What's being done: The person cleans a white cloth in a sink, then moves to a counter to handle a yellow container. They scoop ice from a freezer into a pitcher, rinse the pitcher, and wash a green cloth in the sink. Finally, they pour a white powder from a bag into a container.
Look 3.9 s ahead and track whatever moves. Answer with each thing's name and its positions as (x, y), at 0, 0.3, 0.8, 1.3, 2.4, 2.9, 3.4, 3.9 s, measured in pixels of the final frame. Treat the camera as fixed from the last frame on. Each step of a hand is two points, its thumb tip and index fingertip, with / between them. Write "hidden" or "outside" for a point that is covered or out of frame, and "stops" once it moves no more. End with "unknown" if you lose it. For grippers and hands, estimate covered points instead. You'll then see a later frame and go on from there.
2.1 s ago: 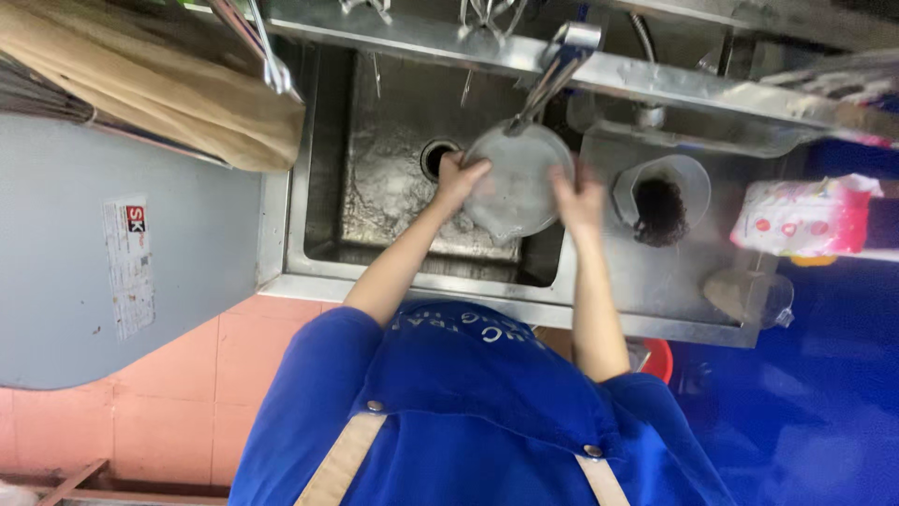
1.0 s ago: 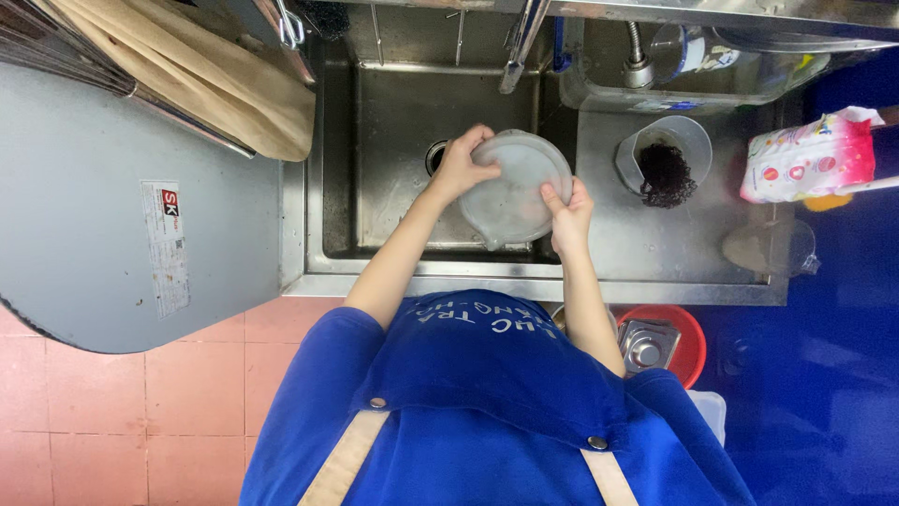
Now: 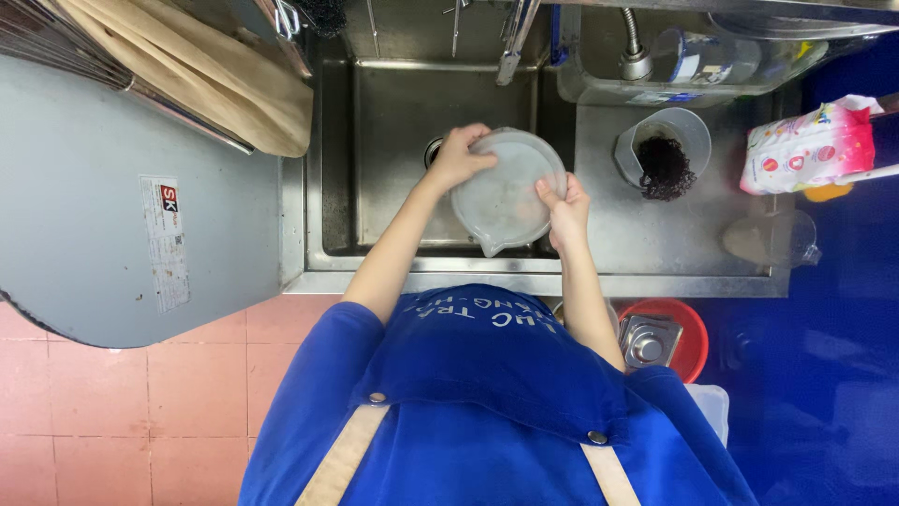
round translucent plastic lid with spout: (507, 190) (508, 191) (507, 189) (509, 190) (504, 193) (486, 190) (503, 187) hidden
clear plastic jar with blue label: (707, 58) (707, 58) (707, 58) (707, 58) (707, 58) (671, 63) (637, 69) (606, 73)
left hand: (494, 160)/(495, 145) (490, 155)/(494, 147) (489, 152)/(488, 151) (488, 157)/(490, 153) (490, 163)/(487, 153) (475, 158)/(466, 158) (506, 152)/(496, 144) (540, 127)/(529, 124)
right hand: (537, 179)/(542, 175) (538, 180)/(542, 173) (540, 178)/(544, 174) (541, 180)/(544, 174) (536, 175)/(538, 170) (664, 58)/(690, 51) (690, 62)/(701, 61) (599, 110)/(654, 62)

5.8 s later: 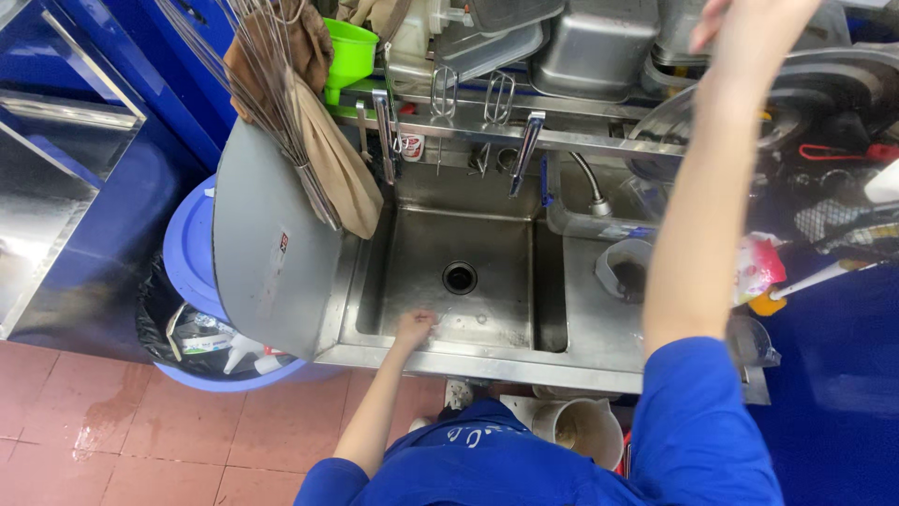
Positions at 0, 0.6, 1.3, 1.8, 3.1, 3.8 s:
left hand: (439, 311)/(442, 309) (428, 322)/(431, 334) outside/(287, 504) outside outside outside

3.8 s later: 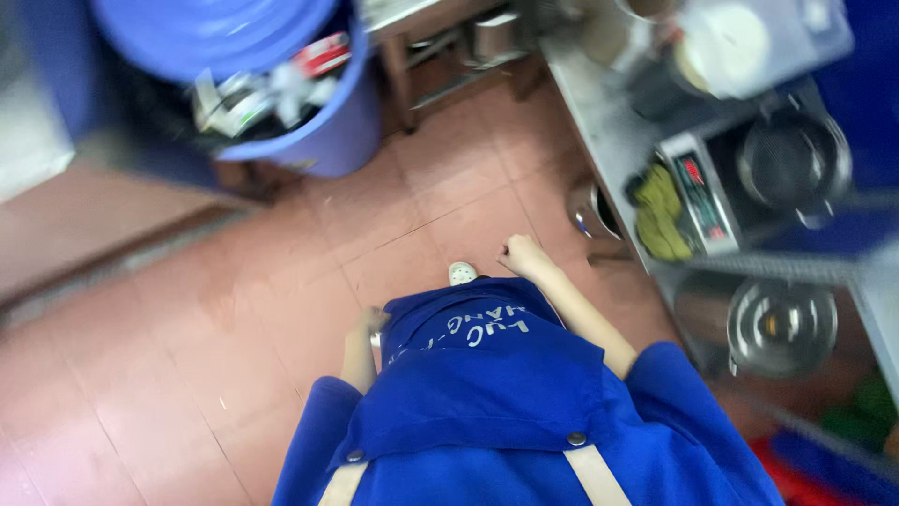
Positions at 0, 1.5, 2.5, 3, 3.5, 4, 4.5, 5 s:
left hand: (388, 304)/(384, 307) (490, 68)/(486, 72) (471, 11)/(464, 5) (462, 16)/(459, 14) (466, 13)/(460, 6) outside outside (436, 9)/(428, 9)
right hand: (494, 257)/(500, 254) (608, 86)/(612, 96) outside outside outside outside outside outside

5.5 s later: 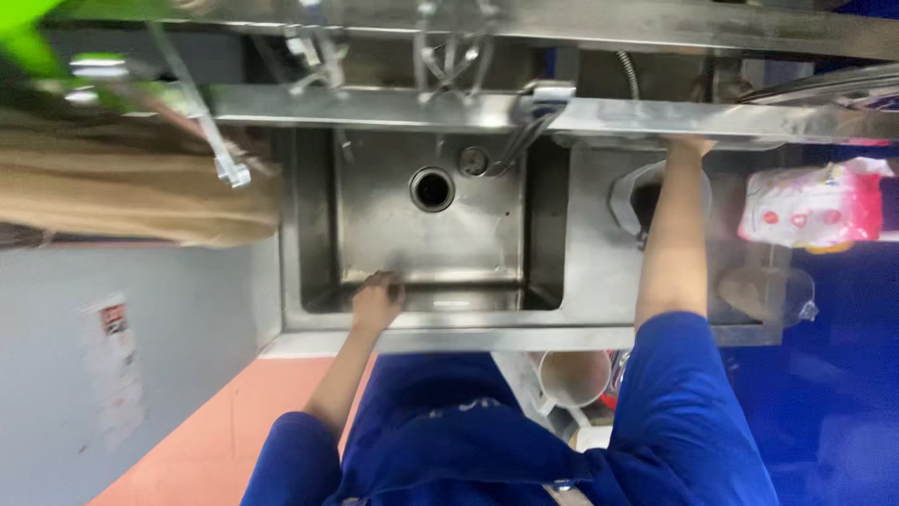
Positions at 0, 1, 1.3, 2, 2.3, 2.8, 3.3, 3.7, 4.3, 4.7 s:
clear plastic jar with blue label: hidden (729, 61) (636, 117) (637, 159) (704, 94) (722, 90) (730, 63) (630, 169) (640, 157) (694, 98)
round metal sink strainer: (473, 160) (455, 189) (463, 186) (453, 196) (429, 183) stops
left hand: (403, 284)/(395, 271) (469, 187)/(467, 178) (449, 170)/(460, 164) (455, 165)/(453, 163) (442, 190)/(431, 180) (437, 203)/(432, 191) (438, 233)/(432, 242) (496, 204)/(505, 205) (460, 203)/(465, 201) (393, 239)/(401, 250)
right hand: (684, 103)/(720, 84) (709, 85)/(750, 46) (641, 143)/(668, 107) (602, 158)/(593, 141) (681, 120)/(741, 95) (702, 82)/(756, 55) (683, 91)/(746, 54) (602, 179)/(638, 149) (595, 169)/(577, 140) (681, 121)/(739, 74)

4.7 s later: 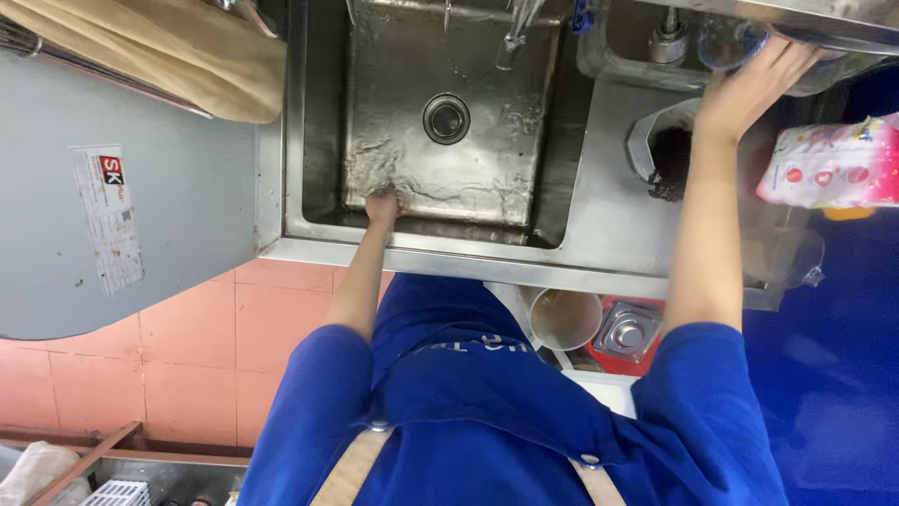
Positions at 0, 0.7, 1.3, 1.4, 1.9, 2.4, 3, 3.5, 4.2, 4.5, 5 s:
clear plastic jar with blue label: (740, 39) outside outside outside hidden hidden hidden hidden hidden hidden hidden
dark tangled clump: (669, 163) (669, 158) (446, 116) (436, 119) (436, 119) (439, 120) (446, 123) (446, 124) (439, 131) stops
left hand: (399, 169)/(406, 182) (358, 199)/(356, 208) (355, 196)/(356, 210) (355, 196)/(356, 210) (360, 205)/(361, 219) (365, 216)/(363, 225) (365, 220)/(363, 229) (363, 220)/(362, 233) (362, 208)/(358, 216) (361, 211)/(355, 211) (445, 221)/(441, 216)
right hand: (721, 61)/(795, 6) (680, 123)/(685, 111) (464, 130)/(460, 101) (458, 146)/(455, 117) (467, 174)/(448, 148) (452, 145)/(442, 118) (449, 139)/(436, 105) (444, 138)/(442, 113) (508, 209)/(511, 222) (555, 249)/(556, 242) (528, 297)/(524, 308)

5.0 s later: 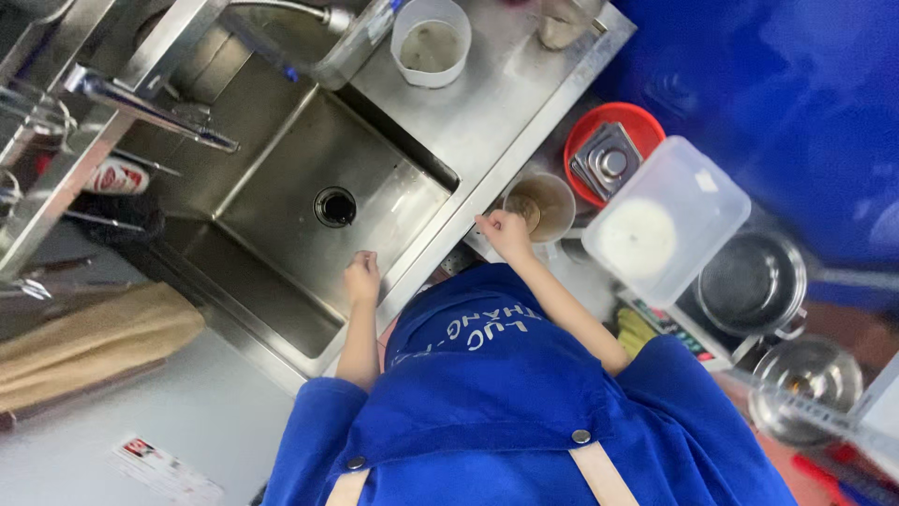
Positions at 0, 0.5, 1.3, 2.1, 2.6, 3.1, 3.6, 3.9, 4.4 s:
olive green and black cloth: (635, 332) (635, 332) (635, 332) (612, 373) (526, 334) (370, 224) (335, 181) (374, 148) (351, 175)
black and olive green cloth: hidden hidden hidden (604, 372) (525, 336) (336, 249) (249, 217) (246, 247) (301, 230)
small olive green and black cloth: hidden hidden hidden (596, 376) (529, 306) (365, 178) (355, 231) stops
left hand: (373, 246)/(371, 247) (359, 271)/(364, 283) (532, 390)/(537, 372) (523, 397)/(520, 383) (501, 330)/(501, 321) (301, 248)/(299, 250) (220, 227)/(211, 228) (218, 239)/(212, 237) (282, 241)/(260, 224)
right hand: (474, 217)/(485, 228) (489, 341)/(493, 335) (598, 397)/(645, 406) (610, 393)/(628, 388) (540, 364)/(552, 348) (372, 214)/(360, 194) (335, 149)/(303, 144) (328, 122)/(303, 124) outside

